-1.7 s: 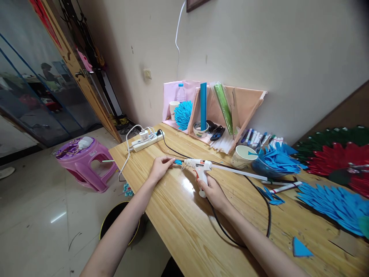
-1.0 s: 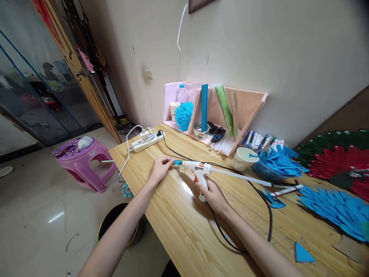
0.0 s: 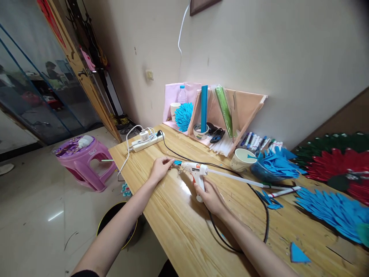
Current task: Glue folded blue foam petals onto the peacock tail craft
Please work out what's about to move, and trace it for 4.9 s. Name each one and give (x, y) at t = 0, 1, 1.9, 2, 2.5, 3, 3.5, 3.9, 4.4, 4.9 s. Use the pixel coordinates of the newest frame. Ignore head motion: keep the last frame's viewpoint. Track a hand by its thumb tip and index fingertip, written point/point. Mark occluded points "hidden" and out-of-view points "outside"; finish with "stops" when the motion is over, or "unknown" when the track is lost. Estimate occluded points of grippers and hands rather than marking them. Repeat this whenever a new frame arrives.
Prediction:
white hot glue gun: (197, 172) (199, 172) (196, 152) stops
folded blue foam petal: (178, 163) (176, 161) (233, 190) (261, 196) (321, 221) (325, 227) (326, 229) stops
left hand: (176, 159)/(176, 162) (175, 158)/(174, 160) (232, 183)/(227, 185) (262, 192)/(254, 194) (317, 216)/(309, 216) (319, 219)/(310, 218) (323, 222)/(314, 222) stops
right hand: (196, 182)/(195, 186) (197, 182)/(195, 185) (263, 201)/(260, 189) (296, 221)/(292, 208) (338, 240)/(347, 226) (337, 240)/(338, 228) (339, 241)/(336, 233) (336, 241)/(334, 233) (335, 241)/(334, 234) (334, 241)/(333, 236)

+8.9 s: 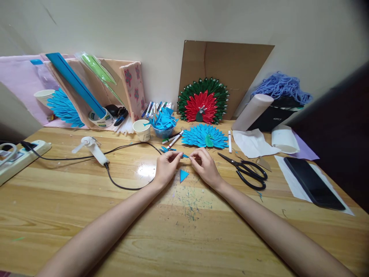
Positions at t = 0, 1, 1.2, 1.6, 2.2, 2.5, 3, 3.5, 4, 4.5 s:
folded blue foam petal: (186, 156) (185, 156) (184, 156) (183, 156) (162, 142) hidden hidden hidden hidden hidden
blue foam triangle: (183, 175) (183, 175) (183, 175) (183, 175) (183, 175) (182, 176) (183, 176) (181, 168) (187, 166) (185, 162)
left hand: (183, 154)/(184, 155) (181, 153)/(182, 157) (181, 153)/(181, 158) (179, 153)/(181, 157) (162, 143)/(161, 142) (161, 142)/(162, 138) (178, 169)/(176, 169) (178, 166)/(178, 168) (187, 164)/(185, 157) (190, 163)/(188, 164)
right hand: (191, 158)/(190, 158) (192, 157)/(190, 158) (191, 158)/(190, 158) (191, 158)/(189, 160) (184, 167)/(183, 166) (181, 177)/(182, 171) (183, 171)/(183, 169) (184, 166)/(185, 166) (189, 162)/(187, 157) (190, 159)/(189, 160)

